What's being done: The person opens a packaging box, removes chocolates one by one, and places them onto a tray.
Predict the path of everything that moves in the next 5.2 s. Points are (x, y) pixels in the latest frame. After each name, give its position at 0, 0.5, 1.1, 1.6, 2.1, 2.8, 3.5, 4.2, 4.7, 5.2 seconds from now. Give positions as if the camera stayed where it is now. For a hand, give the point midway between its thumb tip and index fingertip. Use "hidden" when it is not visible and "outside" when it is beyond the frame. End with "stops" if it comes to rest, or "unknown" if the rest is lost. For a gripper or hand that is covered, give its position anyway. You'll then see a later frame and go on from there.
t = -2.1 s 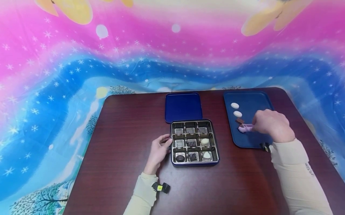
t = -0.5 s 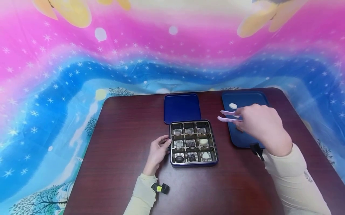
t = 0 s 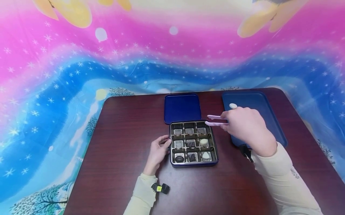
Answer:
small lilac plastic tongs: (217, 121) (204, 129) (198, 138) (196, 142) (193, 142) (189, 143) (190, 143) (192, 143) (194, 141) (198, 136)
dark rectangular chocolate: (190, 144) (190, 144) (190, 144) (190, 144) (190, 144) (190, 144) (190, 144) (191, 143) (192, 140) (195, 135)
right hand: (224, 123) (213, 133) (205, 142) (206, 142) (201, 140) (195, 143) (197, 143) (199, 142) (203, 139) (208, 139)

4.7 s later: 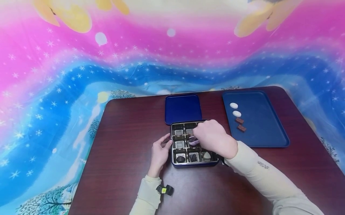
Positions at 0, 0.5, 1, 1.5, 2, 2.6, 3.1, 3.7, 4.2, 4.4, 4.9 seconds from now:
small lilac plastic tongs: (194, 141) (198, 135) (213, 125) (233, 120) (253, 119) (256, 116) (254, 118) (253, 121) (255, 114) (252, 111) (229, 111)
dark rectangular chocolate: (192, 140) (195, 135) (208, 125) (226, 118) (244, 117) (249, 114) (249, 117) (248, 121) stops
right hand: (202, 139) (208, 139) (223, 127) (242, 125) (259, 123) (264, 119) (262, 121) (261, 123) (262, 119) (258, 116) (238, 116)

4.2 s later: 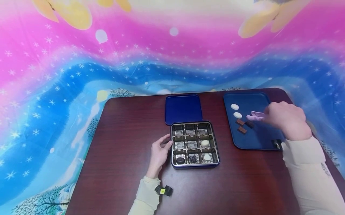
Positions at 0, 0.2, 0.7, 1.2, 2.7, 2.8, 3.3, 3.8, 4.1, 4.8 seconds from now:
small lilac plastic tongs: (257, 116) (254, 113) (231, 113) (217, 135) (208, 142) (208, 142) (208, 143) (208, 142) stops
right hand: (264, 121) (260, 118) (241, 118) (224, 138) (216, 142) (215, 142) (215, 143) (216, 142) (217, 142) (219, 142)

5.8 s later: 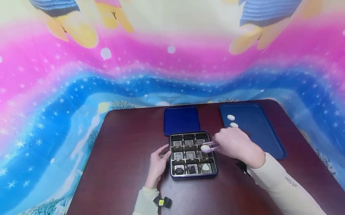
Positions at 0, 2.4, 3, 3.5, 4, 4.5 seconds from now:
small lilac plastic tongs: (212, 147) hidden (255, 140) (251, 135) (235, 141) (219, 158)
white oval chocolate: (205, 149) hidden (250, 141) stops

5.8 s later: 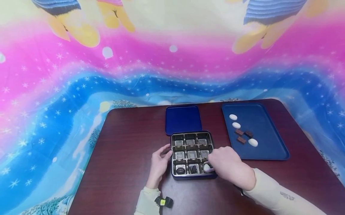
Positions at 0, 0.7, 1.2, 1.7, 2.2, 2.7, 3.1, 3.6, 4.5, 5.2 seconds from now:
small lilac plastic tongs: (210, 167) (209, 169) (208, 168) (208, 168) (208, 168) (209, 167) (210, 165) (224, 146) (252, 125) (252, 123)
white triangular chocolate: (206, 167) (206, 167) (206, 167) (206, 168) (206, 167) (206, 167) (208, 165) (216, 146) (244, 125) (245, 124)
right hand: (218, 166) (212, 169) (212, 168) (214, 166) (213, 166) (217, 167) (223, 165) (235, 149) (257, 130) (258, 127)

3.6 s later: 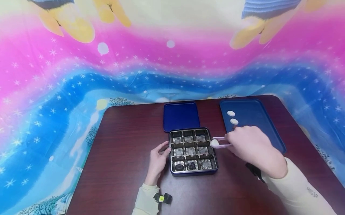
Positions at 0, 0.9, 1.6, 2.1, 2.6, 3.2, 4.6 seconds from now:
small lilac plastic tongs: (222, 142) (250, 121) (250, 120) (250, 121) (248, 119) (230, 116) (195, 164)
white triangular chocolate: (215, 143) (242, 122) stops
right hand: (233, 146) (255, 126) (255, 123) (254, 124) (254, 123) (237, 122) (206, 163)

